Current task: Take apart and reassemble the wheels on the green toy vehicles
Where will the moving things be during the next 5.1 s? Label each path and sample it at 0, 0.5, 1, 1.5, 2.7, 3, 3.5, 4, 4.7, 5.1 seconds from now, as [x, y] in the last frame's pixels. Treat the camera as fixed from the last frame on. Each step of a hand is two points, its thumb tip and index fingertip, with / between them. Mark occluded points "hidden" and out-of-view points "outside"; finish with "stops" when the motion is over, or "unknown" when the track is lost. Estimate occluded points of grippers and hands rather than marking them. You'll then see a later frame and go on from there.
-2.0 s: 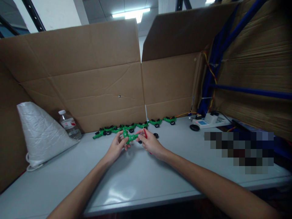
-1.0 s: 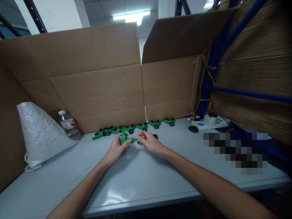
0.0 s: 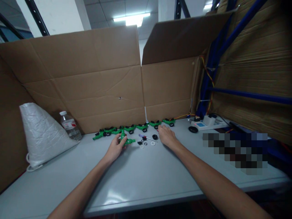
right hand: [163, 132]/[160, 130] [162, 130]/[160, 129] [161, 130]/[160, 130] [159, 132]/[158, 133] [158, 134]/[158, 133] [159, 133]/[158, 132] [159, 132]/[159, 132] [160, 133]/[160, 133] [154, 134]/[155, 134] [153, 131]/[152, 132]

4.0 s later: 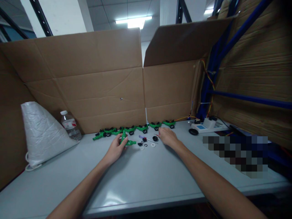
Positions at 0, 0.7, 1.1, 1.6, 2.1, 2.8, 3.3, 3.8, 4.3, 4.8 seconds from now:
right hand: [161, 134]/[160, 134] [154, 136]/[155, 136] [154, 133]/[152, 134] [152, 133]/[153, 135] [153, 139]/[152, 137] [153, 139]/[152, 137] [153, 138]/[152, 137] [151, 138]/[151, 137] [145, 143]/[144, 143] [142, 146]/[139, 146]

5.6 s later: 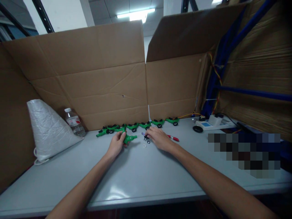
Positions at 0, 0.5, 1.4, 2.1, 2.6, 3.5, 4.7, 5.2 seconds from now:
green toy vehicle body without wheels: [128, 139] [128, 139] [133, 140] [133, 136] [134, 148] [130, 149] stops
left hand: [127, 132]/[127, 133] [127, 131]/[127, 133] [131, 134]/[128, 137] [129, 132]/[128, 140] [133, 142]/[130, 145] [134, 151]/[131, 149] [127, 136]/[125, 142] [128, 136]/[127, 142]
right hand: [148, 136]/[146, 137] [144, 141]/[142, 141] [143, 137]/[140, 137] [142, 136]/[141, 137] [142, 144]/[141, 144] [143, 147]/[142, 142] outside unknown

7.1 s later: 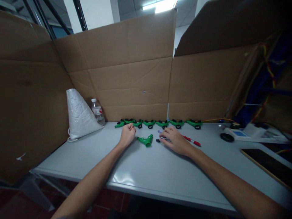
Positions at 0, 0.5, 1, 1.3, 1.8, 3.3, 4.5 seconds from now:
left hand: [133, 130]/[131, 130] [131, 132]/[132, 131] [136, 128]/[134, 131] [137, 123]/[134, 132] [132, 126]/[137, 130] [133, 130]/[136, 132] [137, 125]/[139, 122]
right hand: [161, 140]/[160, 138] [163, 136]/[171, 139] [167, 133]/[169, 139] [169, 131]/[173, 140] [173, 125]/[169, 125] [175, 131]/[170, 135] [178, 128]/[170, 122]

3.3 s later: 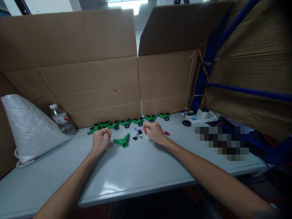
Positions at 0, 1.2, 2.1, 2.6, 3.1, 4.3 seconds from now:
left hand: [107, 135]/[111, 137] [111, 129]/[113, 126] [102, 131]/[106, 131] [103, 132]/[109, 129] [103, 134]/[110, 131] [104, 131]/[107, 127]
right hand: [148, 128]/[144, 132] [150, 125]/[143, 120] [149, 127]/[142, 125] [152, 125]/[144, 123] stops

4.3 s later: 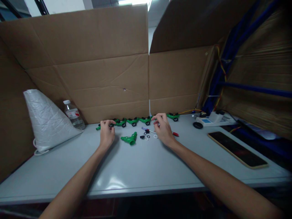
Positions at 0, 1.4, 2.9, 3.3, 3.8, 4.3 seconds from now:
left hand: [112, 128]/[116, 124] [114, 130]/[119, 129] [107, 121]/[114, 126] [107, 124]/[112, 131] [109, 122]/[113, 120] [111, 129]/[114, 130]
right hand: [158, 124]/[152, 120] [161, 120]/[155, 118] [161, 120]/[158, 123] [156, 119]/[157, 126] [156, 122]/[158, 128] [162, 122]/[157, 120]

